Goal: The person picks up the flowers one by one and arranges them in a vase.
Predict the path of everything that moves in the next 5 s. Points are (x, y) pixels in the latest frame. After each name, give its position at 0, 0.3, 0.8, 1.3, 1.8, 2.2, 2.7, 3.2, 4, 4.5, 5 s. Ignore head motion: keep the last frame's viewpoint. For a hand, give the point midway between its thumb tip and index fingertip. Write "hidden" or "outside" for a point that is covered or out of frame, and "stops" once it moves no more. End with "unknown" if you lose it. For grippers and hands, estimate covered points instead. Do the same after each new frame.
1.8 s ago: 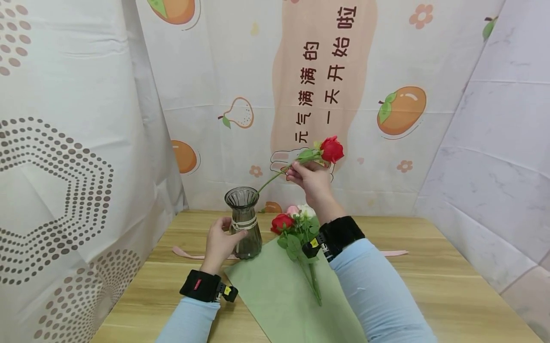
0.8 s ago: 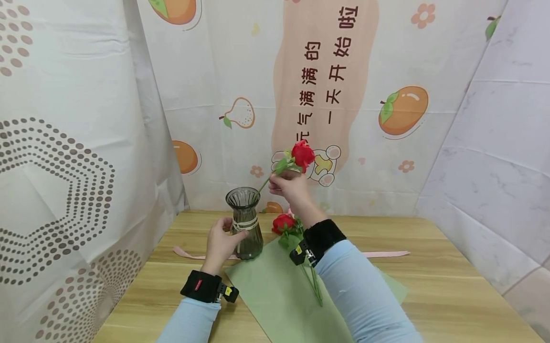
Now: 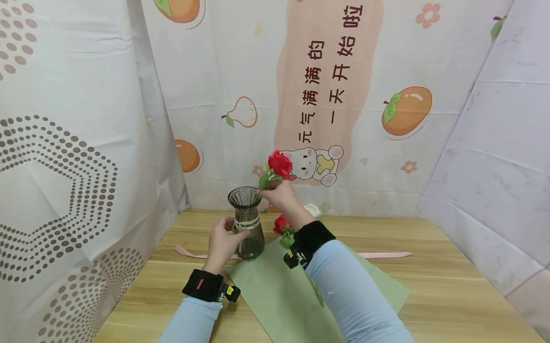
red rose: (270, 177) (266, 180) (254, 182) stops
right hand: (262, 192) (259, 196) (261, 191) (266, 184) (283, 177) (294, 178) (302, 192) (308, 209) (318, 231) (318, 237) (319, 240)

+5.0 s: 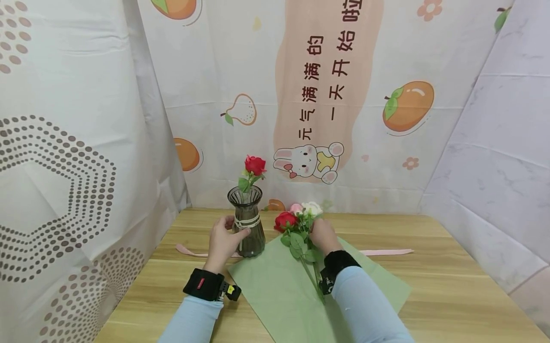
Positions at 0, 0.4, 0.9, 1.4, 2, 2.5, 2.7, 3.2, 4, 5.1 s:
white rose: (314, 230) (314, 229) (312, 228) (313, 224) (318, 220) (320, 213) (320, 214) (323, 205) (332, 200) (349, 177)
right hand: (320, 238) (320, 237) (320, 235) (322, 226) (324, 220) (327, 216) (327, 217) (329, 212) (339, 203) (351, 181)

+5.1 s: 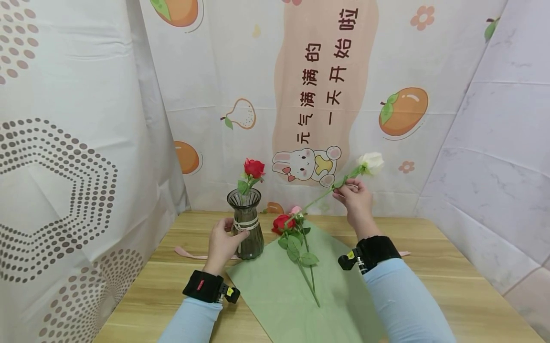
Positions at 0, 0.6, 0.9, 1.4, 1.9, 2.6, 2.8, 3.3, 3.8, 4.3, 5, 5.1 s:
white rose: (345, 179) (344, 163) (338, 156) (330, 148) (325, 148) (312, 151) (309, 153) (299, 156) (289, 160) (282, 162) (272, 169) (269, 170)
right hand: (348, 184) (342, 168) (336, 162) (327, 156) (321, 156) (307, 161) (303, 163) (293, 168) (285, 173) (281, 174) (265, 185) (263, 186)

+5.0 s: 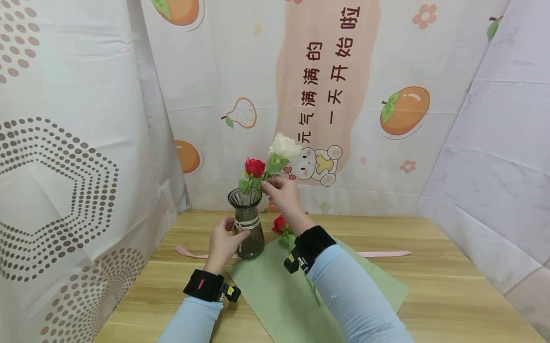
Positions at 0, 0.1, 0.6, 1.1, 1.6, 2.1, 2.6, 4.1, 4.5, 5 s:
white rose: (272, 169) (270, 170) (248, 179) (238, 182) stops
right hand: (266, 184) (263, 186) (253, 199) (247, 199) (247, 197) (257, 184) (281, 180) (322, 198) (318, 216) (315, 230)

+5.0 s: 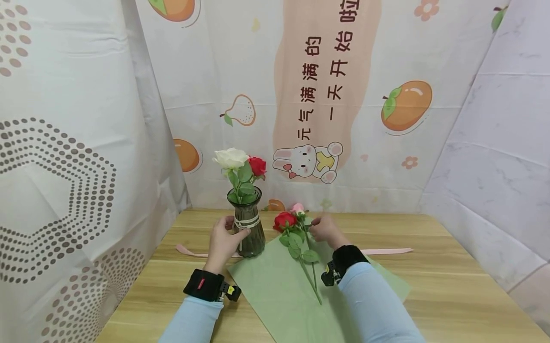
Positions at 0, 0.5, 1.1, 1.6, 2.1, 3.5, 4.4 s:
pink rose: (306, 232) (307, 232) (306, 232) (307, 232) (308, 234) (316, 228) (333, 213)
right hand: (316, 228) (316, 238) (314, 243) (316, 241) (316, 242) (323, 233) (338, 218)

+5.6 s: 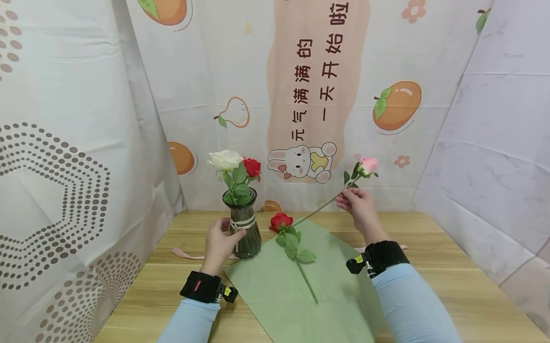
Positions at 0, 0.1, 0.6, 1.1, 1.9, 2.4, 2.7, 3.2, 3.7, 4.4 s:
pink rose: (348, 186) (349, 184) (352, 176) (353, 168) (350, 157) (345, 151) (338, 150) (329, 151) (320, 151) (306, 153)
right hand: (348, 191) (349, 188) (351, 180) (351, 170) (345, 161) (338, 157) (333, 156) (324, 156) (314, 158) (302, 161)

